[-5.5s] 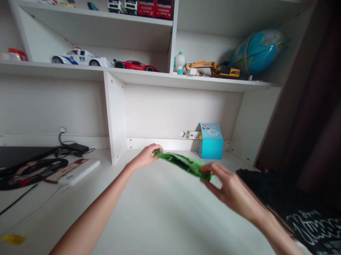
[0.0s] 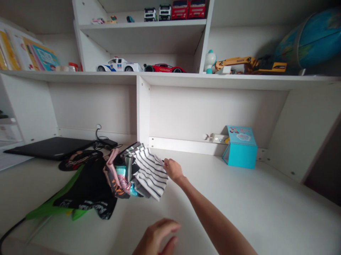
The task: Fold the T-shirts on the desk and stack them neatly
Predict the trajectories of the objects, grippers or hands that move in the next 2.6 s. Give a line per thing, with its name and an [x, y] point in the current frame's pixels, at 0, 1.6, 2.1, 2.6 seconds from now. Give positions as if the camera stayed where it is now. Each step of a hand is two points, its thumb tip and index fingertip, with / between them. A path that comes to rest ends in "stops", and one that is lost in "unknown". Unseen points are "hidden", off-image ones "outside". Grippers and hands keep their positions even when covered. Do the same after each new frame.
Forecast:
white T-shirt with black stripes: [151, 172] [261, 225] [259, 150] [244, 222]

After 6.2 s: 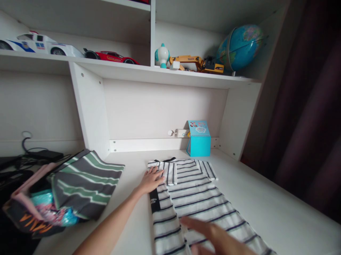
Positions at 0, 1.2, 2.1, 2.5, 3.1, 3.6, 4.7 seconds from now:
white T-shirt with black stripes: [194, 202] [183, 213] [178, 214] [181, 216] [185, 224] [185, 225] hidden
right hand: [193, 232]/[187, 210] [177, 182]/[175, 173] [203, 235]/[196, 207] outside/[204, 235] outside outside unknown

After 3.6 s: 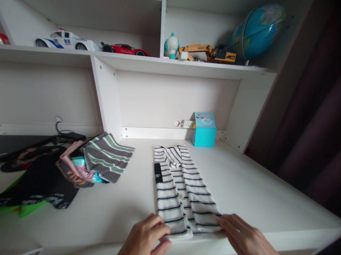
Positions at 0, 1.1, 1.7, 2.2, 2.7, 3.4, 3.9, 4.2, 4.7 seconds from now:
white T-shirt with black stripes: [181, 191] hidden hidden [186, 182] [180, 179] [179, 164] [179, 178] [178, 180] [178, 192]

